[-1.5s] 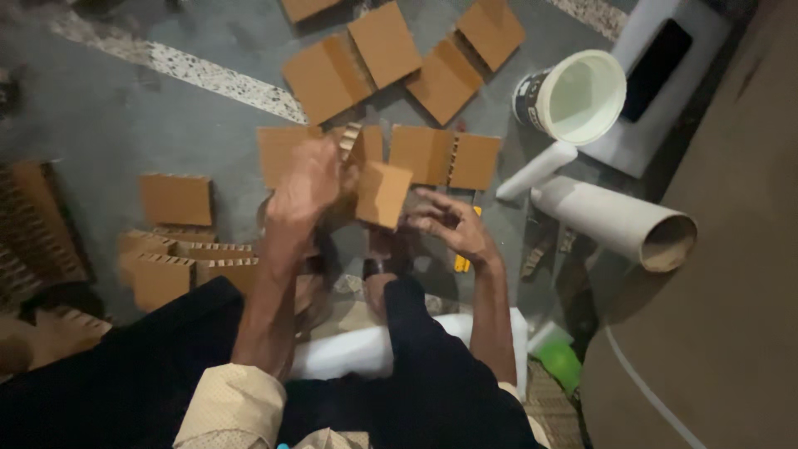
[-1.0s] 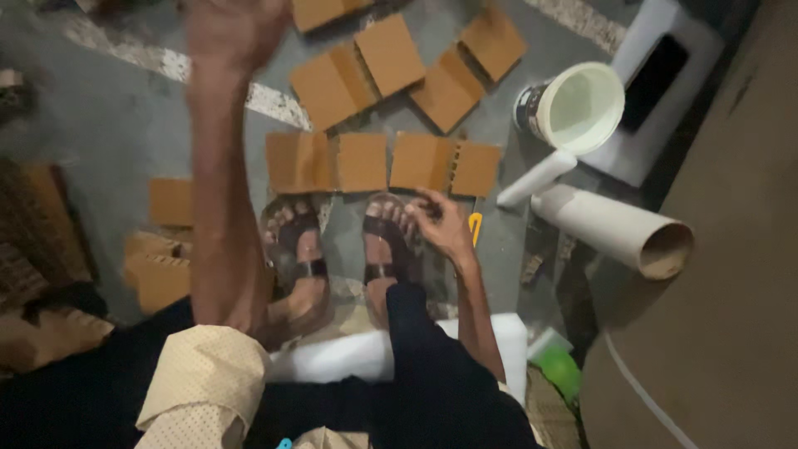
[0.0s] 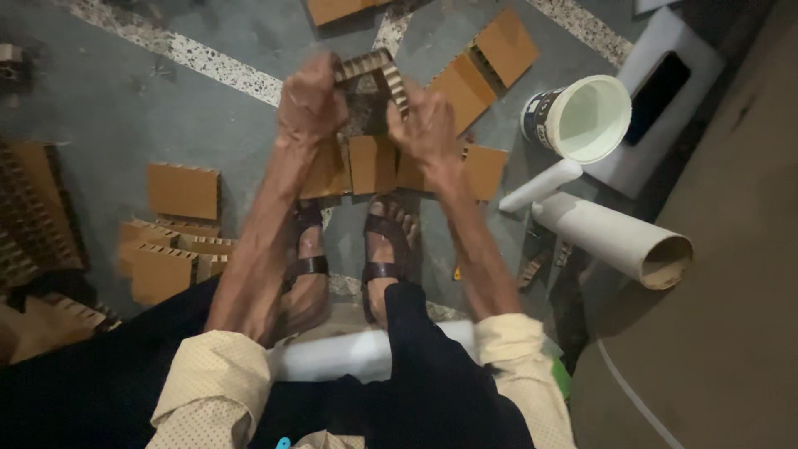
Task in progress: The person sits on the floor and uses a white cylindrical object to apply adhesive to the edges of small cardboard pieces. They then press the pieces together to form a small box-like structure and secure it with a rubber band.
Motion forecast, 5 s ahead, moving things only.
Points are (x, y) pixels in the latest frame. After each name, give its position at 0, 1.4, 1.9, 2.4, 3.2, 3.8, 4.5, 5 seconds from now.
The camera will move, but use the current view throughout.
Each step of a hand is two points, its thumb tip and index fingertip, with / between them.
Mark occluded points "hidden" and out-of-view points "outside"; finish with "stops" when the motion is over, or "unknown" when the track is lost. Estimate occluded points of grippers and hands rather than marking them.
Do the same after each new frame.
hinged honeycomb cardboard piece: (372, 77) (388, 84) (387, 82) (386, 82) (384, 78) (381, 75) (380, 77) (399, 76)
yellow rubber band: hidden hidden hidden hidden (414, 123) (406, 120) (362, 118) (395, 89)
left hand: (327, 73)/(334, 66) (408, 100)/(360, 41) (406, 102)/(363, 45) (406, 97)/(360, 46) (402, 84)/(354, 15) (370, 112)/(381, 105) (335, 85)/(345, 49) (374, 80)/(358, 44)
right hand: (391, 99)/(397, 83) (465, 177)/(473, 168) (481, 127)/(483, 128) (429, 212)/(433, 209) (425, 124)/(422, 123) (435, 134)/(427, 124) (384, 133)/(408, 52) (414, 99)/(418, 100)

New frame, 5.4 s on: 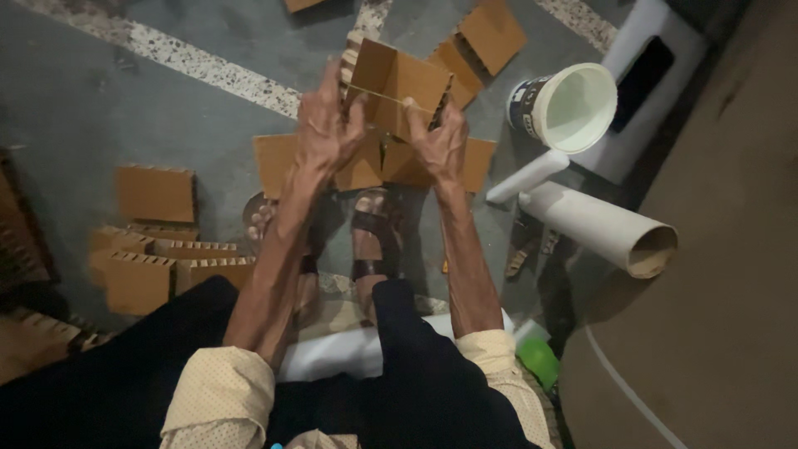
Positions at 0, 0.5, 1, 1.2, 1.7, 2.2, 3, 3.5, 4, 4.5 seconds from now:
hinged honeycomb cardboard piece: (393, 87) (431, 92) hidden hidden hidden hidden hidden hidden hidden hidden
hinged honeycomb cardboard piece: (327, 166) (327, 166) (325, 160) (338, 143) (338, 106) (332, 122) (335, 122) (346, 128) (349, 124) (344, 118)
yellow rubber band: (379, 96) (430, 93) hidden hidden hidden hidden hidden hidden hidden hidden
left hand: (356, 92)/(346, 59) (292, 114)/(260, 72) (290, 156)/(282, 132) (294, 143)/(289, 119) (293, 108)/(303, 87) (348, 137)/(310, 100) (356, 135)/(319, 101) (354, 128)/(355, 88) (357, 127)/(359, 92) (356, 124)/(348, 89)
right hand: (411, 102)/(418, 98) (449, 112)/(459, 104) (552, 31)/(567, 27) (472, 87)/(490, 35) (358, 142)/(373, 142) (358, 164)/(367, 154) (466, 128)/(465, 129) (393, 115)/(393, 120) (372, 105)/(373, 94) (384, 112)/(379, 106)

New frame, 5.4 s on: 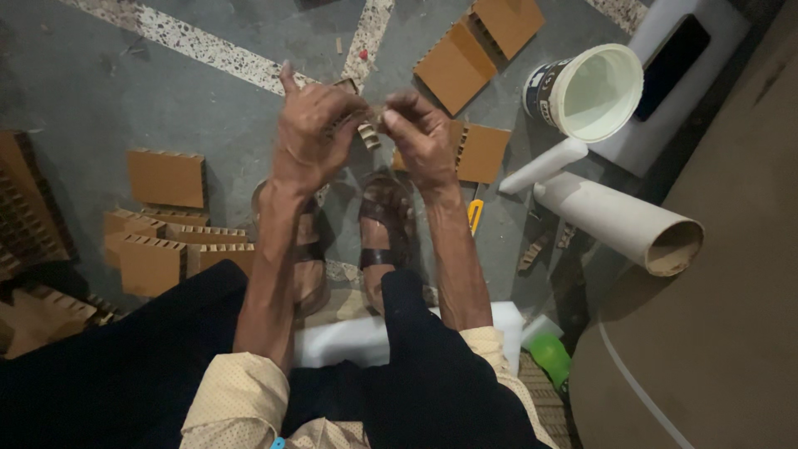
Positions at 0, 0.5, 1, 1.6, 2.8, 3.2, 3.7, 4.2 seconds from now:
hinged honeycomb cardboard piece: (345, 100) (341, 96) (329, 93) (329, 93) (338, 97) (344, 106) (366, 97) (380, 100)
yellow rubber band: (377, 115) (373, 118) (381, 121) (385, 128) (328, 137) (336, 141) (350, 120) (361, 115)
left hand: (362, 109)/(361, 108) (361, 106)/(363, 94) (368, 108)/(368, 111) (371, 120)/(371, 123) (263, 111)/(289, 46) (289, 113)/(294, 70) (328, 105)/(317, 100) (341, 113)/(339, 95)
right hand: (390, 117)/(387, 107) (386, 122)/(388, 111) (395, 122)/(407, 108) (403, 131)/(413, 110) (375, 144)/(399, 41) (392, 160)/(393, 77) (377, 134)/(398, 107) (379, 121)/(383, 123)

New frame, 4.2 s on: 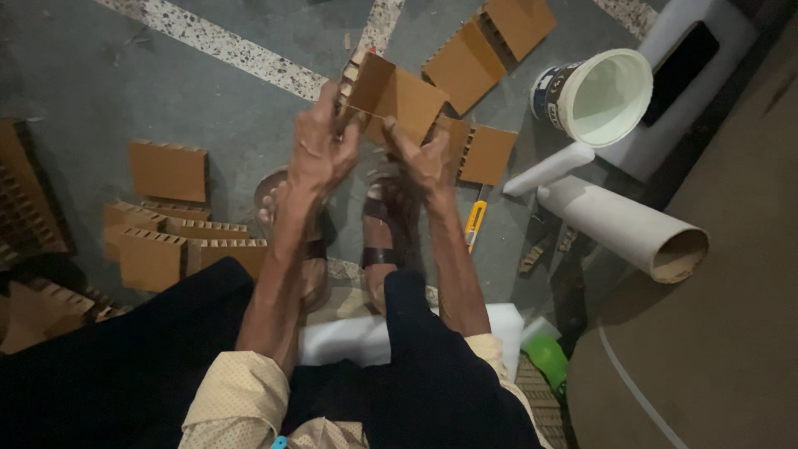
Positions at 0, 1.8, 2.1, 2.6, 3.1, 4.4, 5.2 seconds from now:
hinged honeycomb cardboard piece: hidden outside outside (326, 105) (324, 108) (321, 100) (321, 100)
red rubber band: hidden hidden hidden (382, 115) (382, 115) (342, 104) (338, 103)
left hand: (352, 112)/(350, 94) outside outside (308, 102)/(286, 77) (348, 114)/(288, 82) (334, 107)/(334, 101) (316, 101)/(311, 104)
right hand: (389, 122)/(393, 123) outside (384, 28)/(389, 22) (338, 136)/(352, 120) (398, 118)/(398, 106) (348, 112)/(345, 102) (395, 111)/(388, 107)

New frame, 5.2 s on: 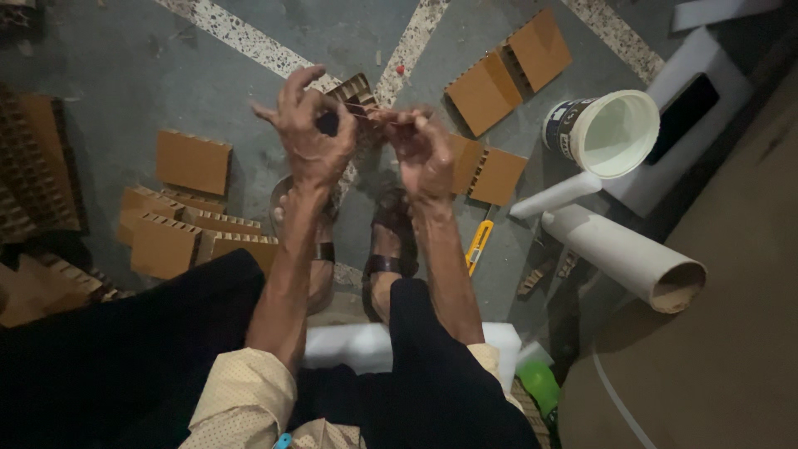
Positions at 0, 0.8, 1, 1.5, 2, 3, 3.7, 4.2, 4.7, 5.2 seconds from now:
hinged honeycomb cardboard piece: (352, 100) (352, 100) (357, 112) (370, 113) (384, 121) hidden hidden hidden hidden hidden
hinged honeycomb cardboard piece: (507, 72) (507, 72) (507, 72) (507, 72) (507, 72) (507, 72) (493, 83) (401, 109) (362, 114) (356, 112)
red rubber band: (364, 110) (350, 161) (351, 149) (365, 119) (380, 126) hidden hidden hidden hidden hidden
left hand: (342, 107)/(337, 109) (305, 150)/(310, 78) (320, 135)/(322, 91) (357, 123)/(341, 90) (358, 126)/(345, 101) (369, 145)/(353, 115) (387, 136)/(364, 93) (363, 124)/(341, 90) (330, 126)/(332, 102) (378, 133)/(335, 94)
right hand: (418, 122)/(411, 117) (388, 167)/(398, 61) (385, 156)/(383, 86) (391, 123)/(399, 107) (402, 129)/(407, 124) (589, 25)/(595, 14) (530, 68)/(537, 45) (463, 117)/(474, 91) (379, 167)/(388, 138) (410, 98)/(408, 80)

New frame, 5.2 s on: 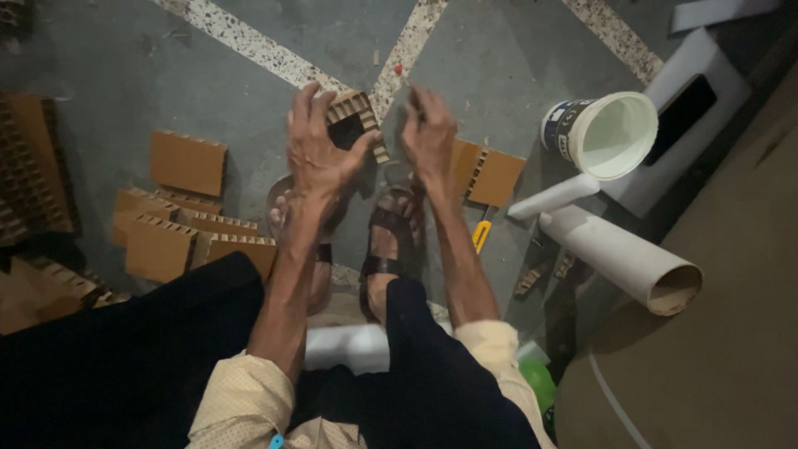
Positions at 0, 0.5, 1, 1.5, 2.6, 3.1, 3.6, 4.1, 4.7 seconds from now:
hinged honeycomb cardboard piece: (357, 118) (357, 116) (346, 110) (350, 116) (350, 116) (350, 116) (350, 116) (357, 118) (381, 119)
red rubber band: (399, 70) (388, 92) (377, 114) (365, 116) (376, 147) (348, 161) (353, 173) (352, 158) (376, 141)
left hand: (377, 137)/(333, 97) (381, 132)/(338, 89) (361, 130)/(366, 112) (348, 112)/(355, 118) (354, 109)/(379, 127) (290, 125)/(292, 134) (312, 157)/(319, 84) (313, 147)/(322, 91) (361, 137)/(335, 105)
right hand: (409, 101)/(408, 82) (405, 91)/(408, 88) (381, 121)/(393, 100) (374, 123)/(387, 100) (391, 147)/(391, 153) (411, 156)/(413, 143) (380, 187)/(397, 75) (371, 176)/(376, 89) (391, 139)/(408, 120)

